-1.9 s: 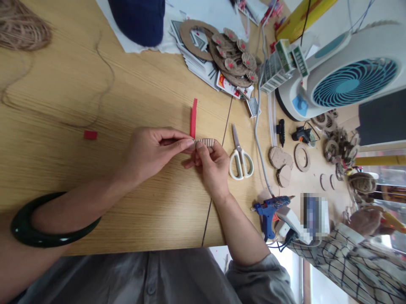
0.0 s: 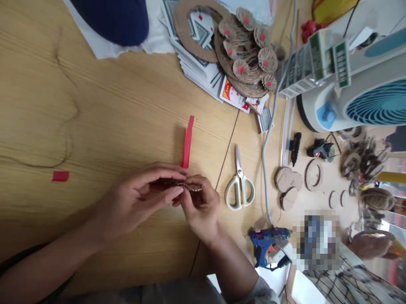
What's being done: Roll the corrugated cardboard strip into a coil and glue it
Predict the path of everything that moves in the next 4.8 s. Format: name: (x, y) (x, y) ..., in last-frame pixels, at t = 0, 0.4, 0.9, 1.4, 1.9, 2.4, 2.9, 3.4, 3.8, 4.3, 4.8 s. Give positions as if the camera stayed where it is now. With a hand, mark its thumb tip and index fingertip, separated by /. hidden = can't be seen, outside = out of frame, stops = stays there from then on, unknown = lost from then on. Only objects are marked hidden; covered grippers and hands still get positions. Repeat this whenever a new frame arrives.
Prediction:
left hand: (182, 187)/(187, 180) (181, 189)/(182, 181) (179, 186)/(178, 181) (179, 184)/(181, 178) (178, 182)/(182, 177) (178, 182)/(182, 178) (178, 184)/(181, 180) (178, 184)/(182, 182) (180, 186)/(184, 181) (177, 182)/(179, 182) (178, 178)/(179, 179)
right hand: (176, 187)/(179, 184) (178, 185)/(185, 183) (174, 186)/(185, 183) (173, 184)/(185, 181) (177, 183)/(185, 179) (176, 182)/(186, 179) (173, 184)/(186, 181) (173, 184)/(186, 179) (176, 181)/(190, 183) (176, 182)/(188, 184) (174, 189)/(183, 180)

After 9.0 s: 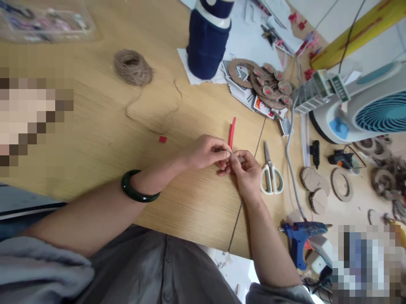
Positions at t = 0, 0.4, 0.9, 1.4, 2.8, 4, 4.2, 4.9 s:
left hand: (229, 155)/(230, 160) (228, 155)/(230, 159) (231, 156)/(230, 159) (228, 157)/(229, 157) (228, 147)/(228, 151) (228, 153)/(227, 156) (229, 155)/(226, 157) (235, 163)/(234, 167)
right hand: (229, 154)/(232, 158) (228, 153)/(233, 157) (233, 154)/(232, 155) (230, 154)/(232, 158) (243, 143)/(237, 150) (235, 151)/(230, 152) (228, 156)/(229, 155) (233, 158)/(234, 160)

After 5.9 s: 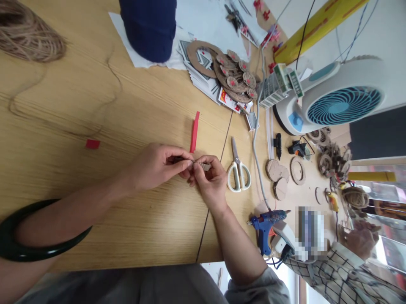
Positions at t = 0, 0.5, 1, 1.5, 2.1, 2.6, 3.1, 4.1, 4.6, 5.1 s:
corrugated cardboard strip: (200, 164) (202, 165) (202, 160) (201, 162) (202, 162) (203, 163) (200, 155) (202, 159) (203, 162) (202, 163)
left hand: (193, 163)/(195, 165) (198, 171)/(199, 172) (197, 164)/(198, 167) (195, 163)/(197, 167) (194, 163)/(194, 164) (198, 162)/(197, 169) (194, 154)/(198, 155) (196, 161)/(196, 162) stops

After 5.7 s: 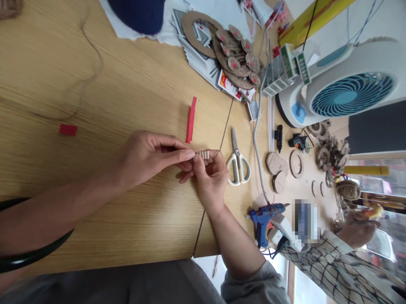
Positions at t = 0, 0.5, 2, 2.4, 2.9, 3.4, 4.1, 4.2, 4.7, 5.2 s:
left hand: (197, 154)/(195, 158) (192, 148)/(194, 153) (189, 153)/(191, 156) (186, 154)/(189, 155) (194, 153)/(193, 163) (190, 151)/(192, 156) stops
right hand: (194, 152)/(200, 160) (191, 153)/(192, 162) (190, 152)/(198, 162) (185, 155)/(195, 163) (196, 153)/(198, 160) (194, 152)/(194, 158) stops

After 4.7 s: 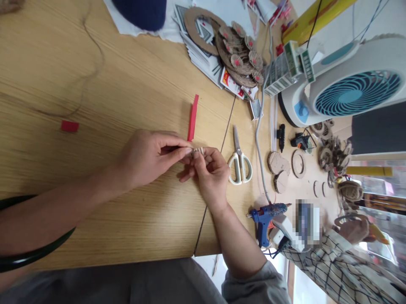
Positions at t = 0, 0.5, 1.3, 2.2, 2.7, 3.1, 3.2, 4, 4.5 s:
left hand: (189, 148)/(193, 151) (190, 150)/(196, 153) (191, 148)/(193, 153) (192, 151)/(195, 152) (192, 151)/(196, 152) (195, 155)/(197, 156) (194, 153)/(196, 155) (191, 149)/(195, 151) (190, 149)/(193, 150)

